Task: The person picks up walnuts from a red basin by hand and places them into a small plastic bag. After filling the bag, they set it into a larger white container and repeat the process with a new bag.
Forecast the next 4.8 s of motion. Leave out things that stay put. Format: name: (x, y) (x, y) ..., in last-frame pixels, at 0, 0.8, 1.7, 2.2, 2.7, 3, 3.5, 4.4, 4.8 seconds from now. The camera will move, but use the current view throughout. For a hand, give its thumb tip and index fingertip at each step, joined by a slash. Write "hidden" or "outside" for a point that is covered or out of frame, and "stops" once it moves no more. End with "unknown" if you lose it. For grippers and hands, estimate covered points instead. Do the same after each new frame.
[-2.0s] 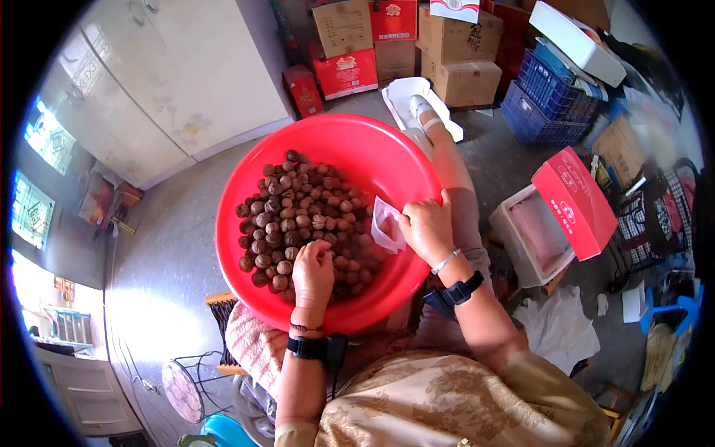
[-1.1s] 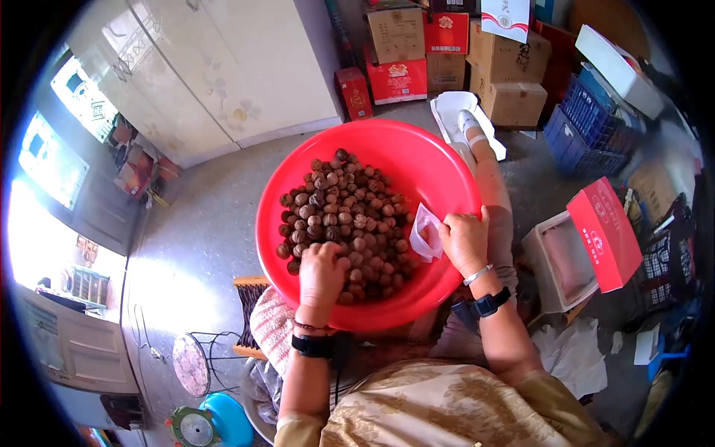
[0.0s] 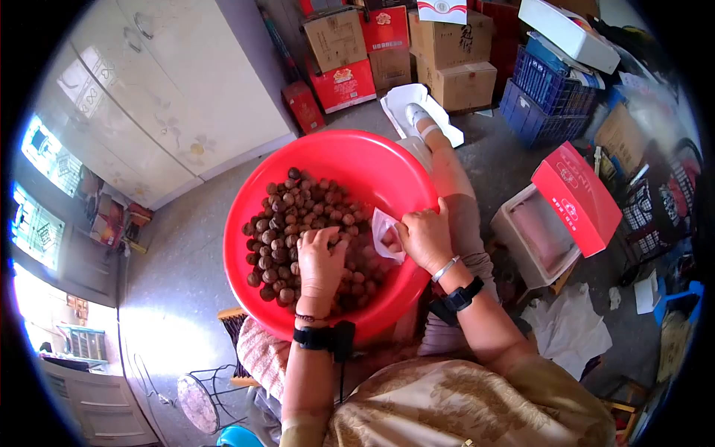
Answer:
brown walnut: hidden hidden hidden hidden hidden (324, 286) (358, 242) hidden hidden
left hand: (342, 240)/(336, 226) (312, 284)/(310, 271) (371, 237)/(360, 221) (313, 280)/(308, 269) (327, 290)/(318, 281) (327, 289)/(317, 282) (360, 247)/(349, 238) (319, 252)/(313, 247) (328, 259)/(319, 249)

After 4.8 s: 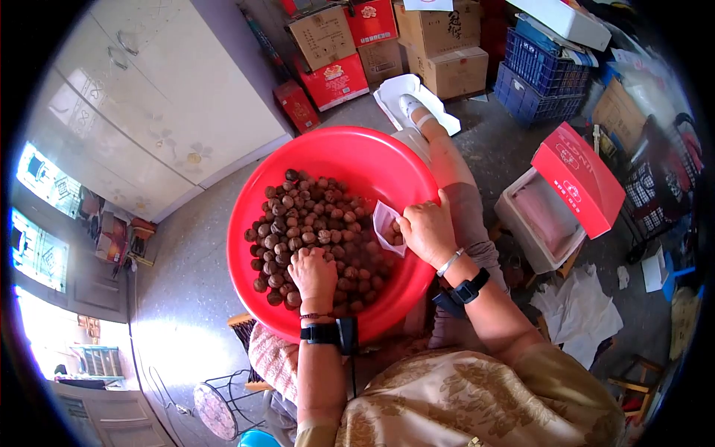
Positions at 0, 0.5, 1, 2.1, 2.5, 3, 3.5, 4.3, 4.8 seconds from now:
brown walnut: (327, 257) (358, 230) hidden hidden hidden hidden hidden hidden hidden
brown walnut: hidden hidden hidden (344, 251) (372, 226) hidden hidden hidden hidden
left hand: (332, 259)/(322, 249) (359, 234)/(350, 228) (322, 256)/(317, 247) (343, 256)/(335, 248) (359, 230)/(351, 218) (339, 276)/(334, 265) (346, 283)/(339, 272) (365, 235)/(361, 222) (350, 267)/(347, 252)

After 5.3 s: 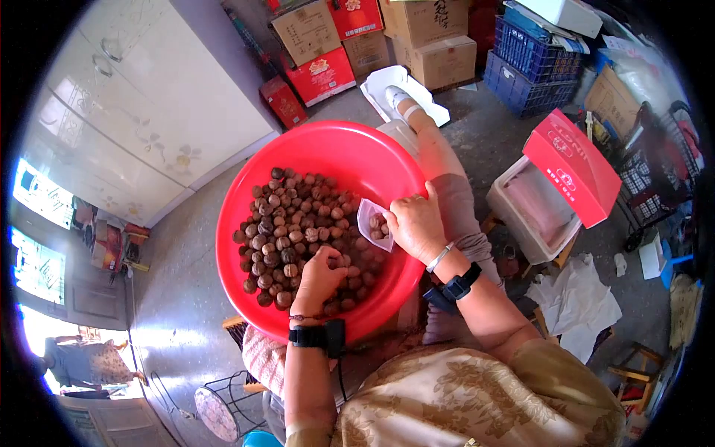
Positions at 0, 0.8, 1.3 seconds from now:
brown walnut: (344, 260) (374, 225) hidden
left hand: (342, 268)/(337, 252) (349, 238)/(342, 224) (348, 283)/(351, 274)

